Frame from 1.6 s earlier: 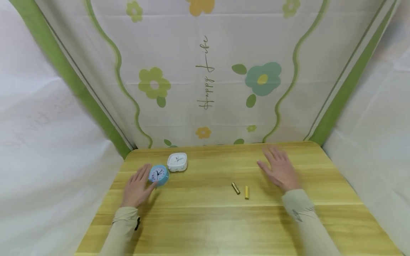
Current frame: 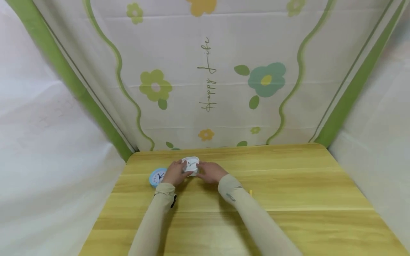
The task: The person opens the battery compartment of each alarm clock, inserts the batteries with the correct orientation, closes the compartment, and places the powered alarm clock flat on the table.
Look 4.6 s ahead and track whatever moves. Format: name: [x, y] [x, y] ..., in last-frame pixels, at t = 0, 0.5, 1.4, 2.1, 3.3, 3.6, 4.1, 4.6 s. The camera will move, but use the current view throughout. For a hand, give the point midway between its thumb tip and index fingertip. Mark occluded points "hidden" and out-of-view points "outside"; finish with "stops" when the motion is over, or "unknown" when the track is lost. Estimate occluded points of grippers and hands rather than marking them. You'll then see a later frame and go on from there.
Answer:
white square alarm clock: [191, 166] [211, 171] [221, 173] stops
left hand: [188, 168] [208, 172] [218, 176] [218, 175] [217, 176] [217, 175] [218, 173] [219, 172]
right hand: [196, 171] [217, 175] [226, 172] [224, 173] [218, 169] [216, 169] stops

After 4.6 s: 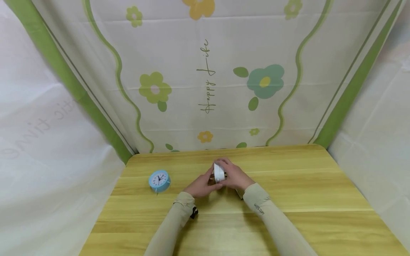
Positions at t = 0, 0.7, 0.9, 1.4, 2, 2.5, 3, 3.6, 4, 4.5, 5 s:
left hand: [218, 174] [216, 173] [215, 173] [215, 174] [218, 177] [221, 179] stops
right hand: [216, 174] [216, 173] [217, 173] [221, 176] [224, 179] [223, 179] [225, 178] [225, 182] stops

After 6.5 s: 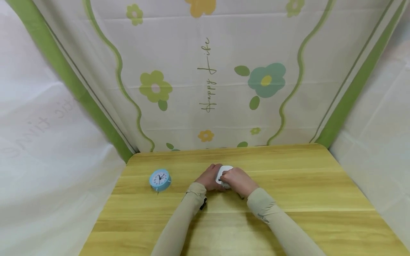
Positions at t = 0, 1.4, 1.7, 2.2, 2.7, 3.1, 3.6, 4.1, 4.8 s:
white battery cover: [221, 181] [243, 167] [250, 176] [255, 179] stops
right hand: [225, 183] [244, 173] [253, 176] [258, 181] [258, 181] [258, 182] [255, 186] [250, 198] [250, 197]

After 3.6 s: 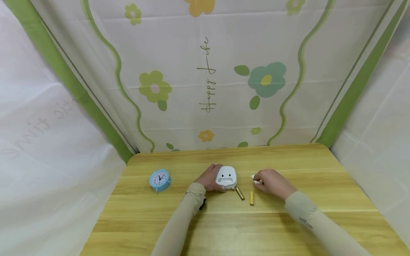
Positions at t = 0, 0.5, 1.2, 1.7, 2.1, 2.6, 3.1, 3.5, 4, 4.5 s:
yellow battery: [252, 198] [252, 198] [252, 195] [254, 187] [248, 182] [243, 185] [242, 182] [238, 181] [234, 181] [232, 181]
right hand: [255, 186] [250, 199] [250, 198] [252, 188] [247, 184] [244, 187] [242, 187] [239, 185] [235, 183] [234, 182]

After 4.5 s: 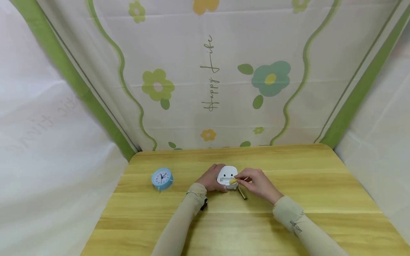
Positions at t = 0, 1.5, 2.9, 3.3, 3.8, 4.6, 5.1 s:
yellow battery: [234, 181] [227, 179] stops
right hand: [237, 182] [231, 182] [235, 186] [234, 187] [233, 189] [236, 181] [256, 173]

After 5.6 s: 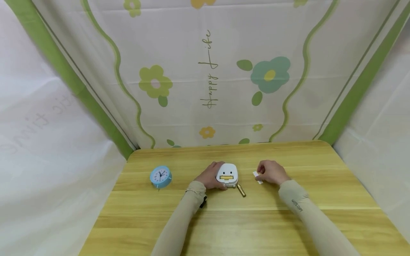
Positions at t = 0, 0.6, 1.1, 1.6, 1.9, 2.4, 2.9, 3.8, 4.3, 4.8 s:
white battery cover: [258, 177] [258, 176] [258, 174] [255, 171] [254, 167] [250, 168] [250, 169] [252, 170] [250, 170] [241, 174]
right hand: [258, 177] [258, 177] [258, 174] [256, 172] [254, 169] [252, 170] [253, 171] [252, 173] [253, 172] [243, 178]

